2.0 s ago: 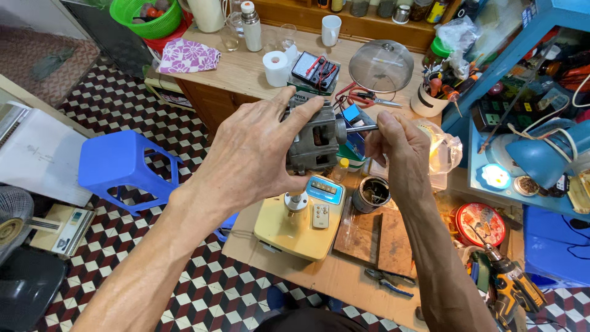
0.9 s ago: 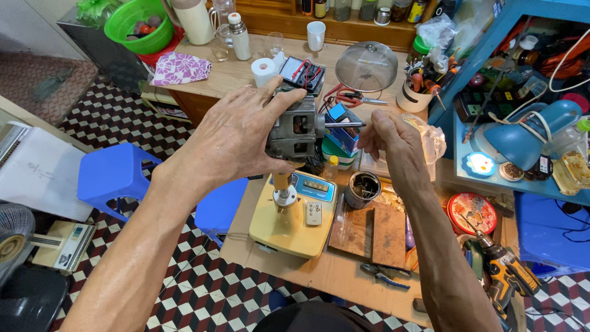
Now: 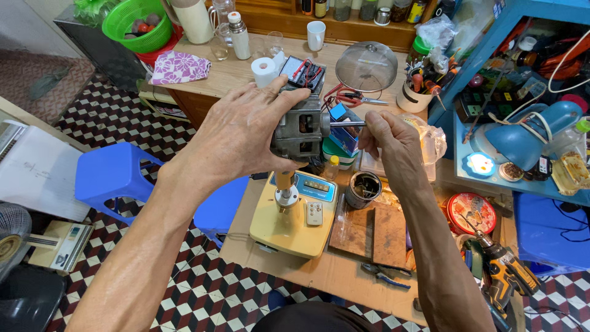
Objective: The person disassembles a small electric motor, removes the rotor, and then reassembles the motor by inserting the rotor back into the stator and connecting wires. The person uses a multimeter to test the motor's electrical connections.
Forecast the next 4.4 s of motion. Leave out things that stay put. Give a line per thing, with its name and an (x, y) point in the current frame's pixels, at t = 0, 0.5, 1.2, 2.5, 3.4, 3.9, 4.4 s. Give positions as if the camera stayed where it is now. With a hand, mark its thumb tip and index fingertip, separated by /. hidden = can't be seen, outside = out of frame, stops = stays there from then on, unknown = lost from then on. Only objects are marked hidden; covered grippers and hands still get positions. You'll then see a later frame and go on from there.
right hand: (373, 115)/(363, 140) (375, 115)/(365, 139) (366, 114)/(366, 150) (355, 131)/(350, 146) (356, 128)/(354, 144) (358, 111)/(358, 145) (377, 109)/(361, 147)

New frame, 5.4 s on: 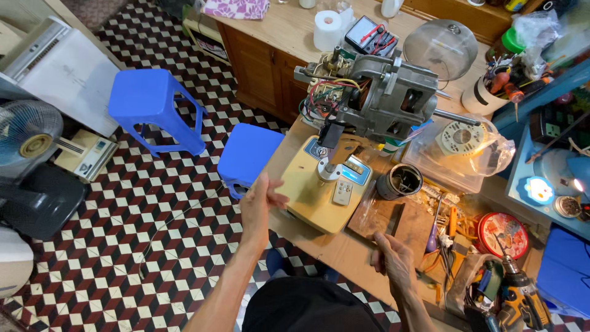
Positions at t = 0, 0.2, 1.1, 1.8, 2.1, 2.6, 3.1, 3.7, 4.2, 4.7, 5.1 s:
yellow stand fan with exposed motor: (329, 169) (329, 169) (329, 169) (333, 174) (335, 183) (327, 176) (330, 169) (337, 188) stops
open metal can of small parts: (400, 182) (400, 182) (400, 182) (400, 182) (400, 182) (400, 182) (400, 182) (405, 189) (429, 226) (426, 226) (424, 229)
left hand: (263, 175)/(282, 182) (279, 191)/(288, 183) (340, 160)/(346, 145) (367, 154)/(367, 143) (351, 167)/(360, 159) (286, 203)/(300, 205) (303, 182)/(338, 188) (280, 211)/(307, 216) (340, 226)/(354, 239) (344, 234)/(350, 240) (327, 223)/(333, 226)
right hand: (380, 233)/(370, 241) (378, 232)/(365, 237) (366, 261)/(371, 247) (361, 267)/(361, 258) (368, 276)/(366, 263) (504, 213)/(503, 194) (352, 129)/(367, 27) (412, 185)/(423, 190) (444, 233)/(440, 234) (445, 236)/(453, 238) (479, 201)/(478, 197)

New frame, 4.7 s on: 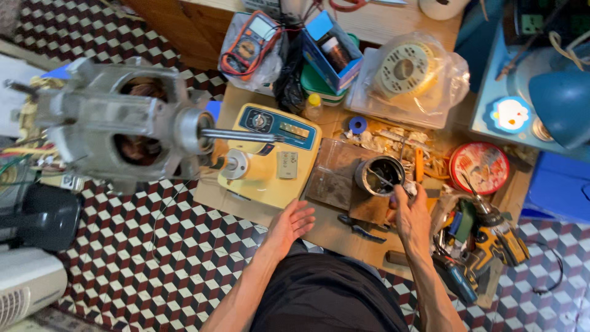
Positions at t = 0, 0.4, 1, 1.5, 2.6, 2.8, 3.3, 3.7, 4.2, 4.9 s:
open metal can of small parts: (380, 175) (380, 178) (380, 178) (382, 188) (387, 194) (388, 194) (387, 189) (389, 188) (398, 191) (376, 176)
small brown wooden block: (371, 200) (371, 200) (371, 200) (371, 200) (371, 200) (371, 200) (371, 200) (371, 200) (371, 200) (356, 206)
purple-handled screwdriver: (399, 190) (399, 190) (399, 190) (399, 190) (429, 221) (431, 219) (420, 229) stops
left hand: (293, 202)/(305, 205) (266, 198)/(279, 197) (293, 215)/(301, 215) (367, 183)/(357, 166) (369, 196)/(361, 188) (372, 197)/(360, 185) (369, 192)/(359, 182) (370, 191)/(359, 182) (377, 198)/(357, 164) (363, 192)/(368, 142)
right hand: (397, 186)/(413, 181) (422, 143)/(426, 135) (355, 213)/(387, 199) (400, 218)/(416, 209) (422, 225)/(432, 231) (419, 223)/(439, 224) (427, 173)/(427, 163) (424, 185)/(424, 170) (412, 217)/(426, 205) (356, 225)/(401, 217)

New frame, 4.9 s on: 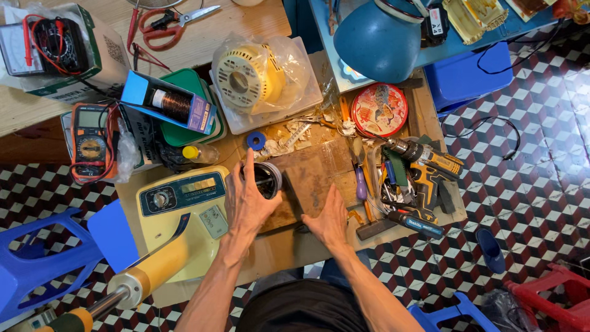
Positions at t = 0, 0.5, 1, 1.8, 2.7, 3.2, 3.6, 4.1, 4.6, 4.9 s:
yellow stand fan with exposed motor: (129, 288) (129, 288) (129, 288) (129, 288) (118, 267) (140, 246) (180, 234) (213, 218) (234, 213) (233, 211)
open metal can of small parts: (263, 182) (245, 163) (347, 172) (313, 184) (313, 184) (313, 184) hidden hidden hidden hidden
small brown wooden block: (281, 208) (277, 198) (265, 201) stops
left hand: (278, 192)/(248, 149) (263, 174)/(229, 131) (363, 198)/(352, 141) (178, 255)/(188, 242) (146, 223)/(154, 208) (141, 226)/(157, 211) (121, 233)/(144, 221) (147, 230)/(162, 220) (169, 230)/(178, 220) (167, 222)/(177, 216)
right hand: (303, 217)/(336, 183) (284, 237)/(301, 196) (334, 234)/(345, 210) (199, 224)/(185, 196) outside (170, 269)/outside (352, 221)/(332, 120) (364, 187)/(350, 120) (367, 179)/(357, 148) (368, 184)/(358, 150)

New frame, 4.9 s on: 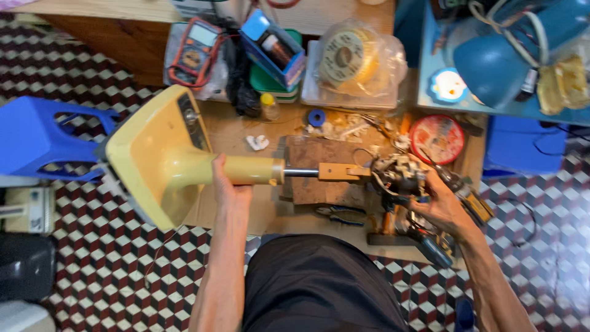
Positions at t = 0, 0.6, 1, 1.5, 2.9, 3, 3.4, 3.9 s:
yellow stand fan with exposed motor: (276, 171) (281, 157) (286, 149) (286, 165) (282, 172) (282, 172) (284, 168) (286, 167)
left hand: (221, 153)/(227, 154) (232, 132)/(237, 146) (235, 130)/(242, 128) (234, 148)/(238, 147) (338, 189)/(346, 169) (342, 190)/(349, 167) (373, 175)/(377, 157) (376, 186)/(377, 173)
right hand: (403, 200)/(407, 168) (403, 197)/(407, 164) (405, 197)/(412, 177) (407, 209)/(418, 169) (392, 204)/(427, 186) (392, 205)/(427, 187) (393, 210)/(432, 183) (406, 192)/(421, 168)

